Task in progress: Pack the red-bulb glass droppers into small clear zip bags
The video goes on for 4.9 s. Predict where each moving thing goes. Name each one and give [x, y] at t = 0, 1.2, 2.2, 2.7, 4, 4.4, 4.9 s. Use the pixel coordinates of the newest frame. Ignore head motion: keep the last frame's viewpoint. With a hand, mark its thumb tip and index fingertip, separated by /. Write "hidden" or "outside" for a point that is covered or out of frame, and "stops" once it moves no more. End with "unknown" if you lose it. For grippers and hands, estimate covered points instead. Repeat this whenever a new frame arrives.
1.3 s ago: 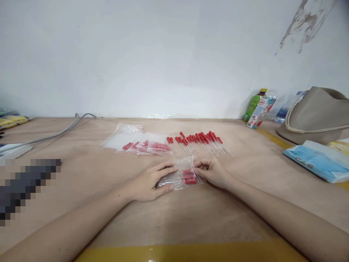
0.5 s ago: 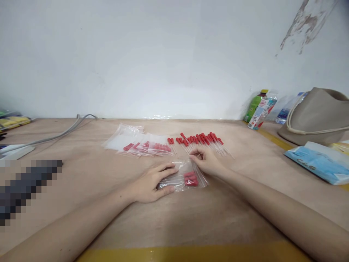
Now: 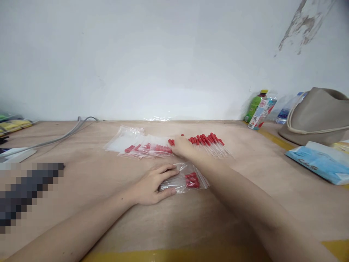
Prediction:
red-bulb glass dropper: hidden [206, 154] [200, 166] [193, 172] [181, 176] stops
red-bulb glass dropper: [173, 148] [199, 159] [199, 159] [199, 159] [199, 159] [199, 160] [219, 153]
right hand: [171, 145]/[174, 144] [204, 155]/[205, 158] [206, 162]/[205, 155] [199, 169]/[202, 168] [202, 166]/[201, 166] [207, 161]/[209, 164] [211, 157]/[222, 138]

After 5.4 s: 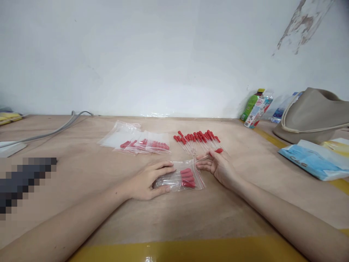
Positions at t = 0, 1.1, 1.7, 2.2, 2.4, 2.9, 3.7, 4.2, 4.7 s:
red-bulb glass dropper: [210, 154] [194, 163] [191, 162] [188, 166] [187, 165] [180, 165] [177, 168] stops
right hand: [207, 150]/[207, 155] [201, 159]/[207, 155] [198, 163]/[200, 159] [196, 168]/[192, 163] [196, 165]/[192, 161] [192, 162]/[196, 165] [192, 164]/[190, 167] [193, 163]/[198, 163] [190, 172]/[195, 173]

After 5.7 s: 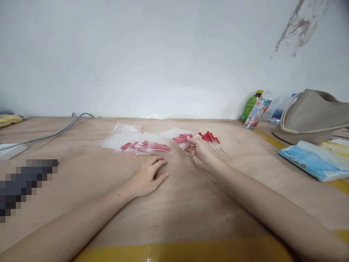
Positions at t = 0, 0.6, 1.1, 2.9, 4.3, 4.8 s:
clear zip bag: [176, 138] [162, 144] stops
clear zip bag: hidden hidden [114, 141] [176, 174] [178, 171] [178, 170]
red-bulb glass dropper: hidden hidden hidden [190, 146] [197, 159] [184, 168]
left hand: [167, 174]/[169, 163] [162, 164]/[161, 165] [117, 144]/[111, 143] [165, 182]/[173, 168] [168, 184]/[174, 161] [168, 182]/[174, 161]
right hand: [186, 139]/[187, 136] [179, 150]/[183, 157] [182, 144]/[186, 143] [184, 140]/[187, 141] [207, 152]/[207, 150] [197, 165]/[195, 164]

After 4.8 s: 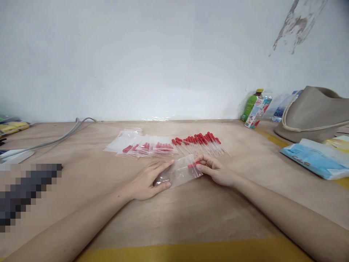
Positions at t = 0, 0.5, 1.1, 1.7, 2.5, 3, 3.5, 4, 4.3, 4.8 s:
red-bulb glass dropper: [185, 170] [180, 177] stops
red-bulb glass dropper: hidden hidden hidden [188, 140] [209, 154] [199, 164] [183, 175] stops
red-bulb glass dropper: hidden hidden hidden hidden [178, 148] [178, 148] [178, 148] [178, 148] [178, 147] [213, 143]
left hand: [170, 184]/[175, 162] [170, 186]/[176, 172] [169, 185]/[177, 170] [170, 186]/[177, 170] [170, 186]/[176, 170] [170, 185]/[177, 167] [170, 185]/[175, 166] [170, 184]/[168, 178] [170, 187]/[170, 177] [170, 187]/[176, 171]
right hand: [197, 166]/[196, 165] [195, 177]/[190, 173] [192, 142]/[191, 143] [188, 139]/[189, 137] [207, 153]/[215, 144] [206, 156]/[208, 155] [199, 173]/[195, 172] [186, 148]/[185, 148] [175, 146]/[177, 144] [211, 141]/[219, 128]

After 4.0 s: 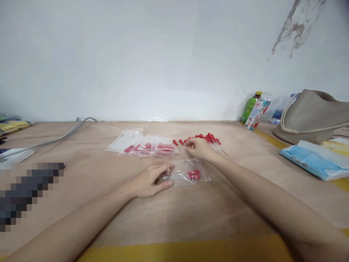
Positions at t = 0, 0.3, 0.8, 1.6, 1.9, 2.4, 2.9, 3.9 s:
red-bulb glass dropper: [179, 148] [179, 147] [214, 143] [210, 158] [198, 166] [189, 171] [183, 174] [183, 174]
red-bulb glass dropper: hidden hidden [186, 148] [186, 148] [186, 148] [186, 148] [186, 148] [195, 139]
left hand: [172, 184]/[170, 178] [172, 187]/[172, 177] [172, 187]/[178, 171] [171, 186]/[179, 169] [171, 186]/[178, 167] [171, 186]/[178, 167] [172, 186]/[179, 171] [171, 187]/[179, 172]
right hand: [187, 148]/[186, 148] [176, 146]/[178, 145] [212, 142]/[219, 129] [212, 155]/[217, 152] [205, 167]/[203, 165] [201, 169]/[197, 167] [200, 151]/[198, 151] [194, 134]/[194, 138]

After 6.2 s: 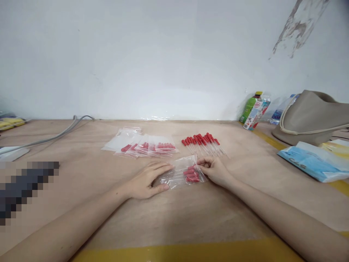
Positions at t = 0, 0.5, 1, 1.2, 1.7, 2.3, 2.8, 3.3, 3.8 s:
red-bulb glass dropper: [187, 148] [187, 148] [187, 148] [195, 138] [207, 153] [195, 164] [182, 168] [177, 168] [177, 168]
right hand: [194, 167]/[197, 166] [198, 151]/[197, 150] [184, 144]/[187, 144] [192, 134]/[194, 136] [206, 149]/[214, 145] [202, 160]/[205, 159] [192, 163]/[190, 162] [196, 165]/[190, 166] [190, 147]/[192, 147]

